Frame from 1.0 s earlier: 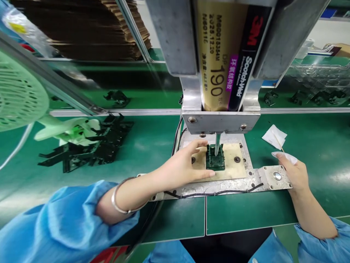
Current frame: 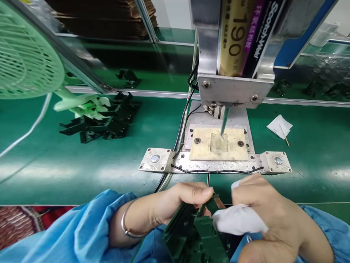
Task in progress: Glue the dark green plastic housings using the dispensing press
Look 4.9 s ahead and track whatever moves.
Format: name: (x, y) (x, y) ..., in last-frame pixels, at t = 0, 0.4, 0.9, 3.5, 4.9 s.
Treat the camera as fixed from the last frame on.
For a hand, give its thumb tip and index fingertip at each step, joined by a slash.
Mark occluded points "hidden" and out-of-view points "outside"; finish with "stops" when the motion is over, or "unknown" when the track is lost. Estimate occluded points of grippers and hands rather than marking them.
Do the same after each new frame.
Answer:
dark green plastic housing: (196, 237) (201, 242) (211, 197) hidden hidden
dark green plastic housing: hidden hidden hidden (160, 121) (218, 141)
white wiping cloth: (240, 219) (244, 228) (279, 187) (286, 181) (282, 174)
left hand: (215, 189)/(216, 221) (219, 206)/(212, 231) (208, 217)/(210, 169) (164, 124)/(163, 122) (170, 146)/(171, 128)
right hand: outside/(228, 240) outside/(237, 236) (280, 192)/(267, 180) (287, 175)/(284, 174) (281, 158)/(276, 161)

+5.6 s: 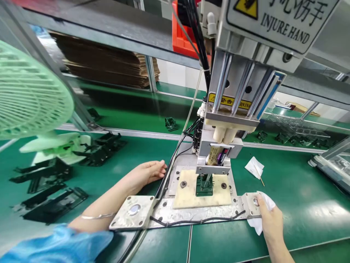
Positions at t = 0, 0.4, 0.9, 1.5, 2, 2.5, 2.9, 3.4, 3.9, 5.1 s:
dark green plastic housing: (205, 185) (205, 185) (205, 185) (205, 185) (205, 185) (205, 185) (205, 185) (205, 185) (205, 185) outside
white wiping cloth: (262, 212) (264, 213) (265, 213) (265, 213) (265, 213) (265, 213) (264, 214) (263, 213) (263, 214) (267, 240)
left hand: (170, 165)/(166, 168) (166, 164)/(164, 165) (166, 166)/(165, 165) (165, 165)/(166, 165) (166, 165)/(166, 165) (167, 166)/(165, 165) (167, 165)/(165, 165) (167, 166)/(165, 166) (165, 163)/(163, 159) (204, 234)/outside
right hand: (257, 194)/(255, 197) (259, 195)/(259, 202) (259, 195)/(260, 199) (259, 195)/(260, 200) (258, 195)/(260, 201) (258, 196)/(260, 201) (258, 195)/(259, 200) (258, 196)/(258, 199) (257, 197)/(258, 198) outside/(247, 255)

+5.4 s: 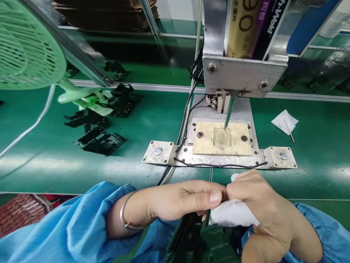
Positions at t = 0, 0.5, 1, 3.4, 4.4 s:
dark green plastic housing: (202, 240) (213, 241) (204, 189) hidden hidden
dark green plastic housing: hidden hidden hidden (164, 109) (221, 132)
white wiping cloth: (234, 213) (246, 227) (270, 205) (290, 178) (288, 177)
left hand: (228, 201)/(219, 223) (228, 204)/(243, 213) (206, 220)/(194, 163) (175, 115)/(172, 102) (228, 137)/(223, 120)
right hand: outside/(232, 229) (230, 247)/(238, 231) (259, 209)/(255, 200) (291, 170)/(288, 171) (290, 169)/(286, 166)

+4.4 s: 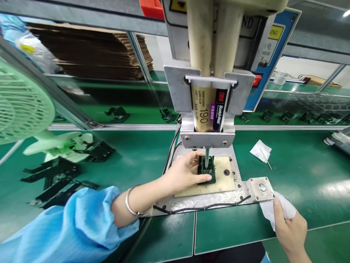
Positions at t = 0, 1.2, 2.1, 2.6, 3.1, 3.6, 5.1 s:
white wiping cloth: (276, 209) (270, 199) stops
left hand: (211, 176)/(207, 158) (147, 182)/(151, 180) (148, 183)/(150, 182) (148, 184)/(150, 182) (148, 183)/(150, 182) (149, 183)/(151, 182) (194, 189)/(187, 158)
right hand: (275, 201)/(273, 196) (262, 181)/(264, 184) (262, 181)/(264, 184) (262, 181)/(264, 184) (262, 181)/(264, 183) (262, 181)/(264, 183) (264, 182)/(267, 185)

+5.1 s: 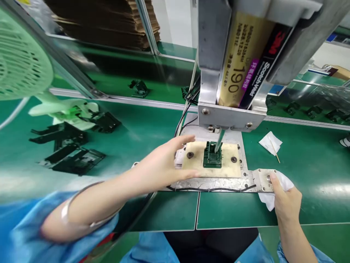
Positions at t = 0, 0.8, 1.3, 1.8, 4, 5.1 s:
dark green plastic housing: (213, 155) (202, 192) (206, 235) (217, 256) hidden hidden
dark green plastic housing: hidden hidden hidden hidden (157, 125) (214, 154)
white wiping cloth: (275, 190) (288, 189) outside outside hidden (280, 202)
left hand: (201, 172)/(194, 139) (213, 211)/(214, 182) outside/(224, 223) outside/(218, 242) (162, 127)/(160, 127) (216, 164)/(210, 137)
right hand: (270, 174)/(271, 177) (275, 179)/(279, 184) (236, 256)/outside outside unknown

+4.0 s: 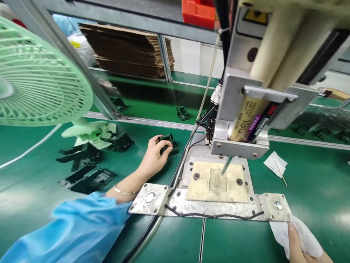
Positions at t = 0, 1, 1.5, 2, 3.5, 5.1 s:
dark green plastic housing: (168, 145) (220, 175) stops
white wiping cloth: hidden (294, 233) (293, 233) (285, 217) (287, 215) (289, 215)
left hand: (172, 147)/(171, 147) (224, 186)/(217, 157) (222, 188)/(224, 164) (171, 183)/(171, 168) (161, 184)/(161, 181) (162, 184)/(161, 182)

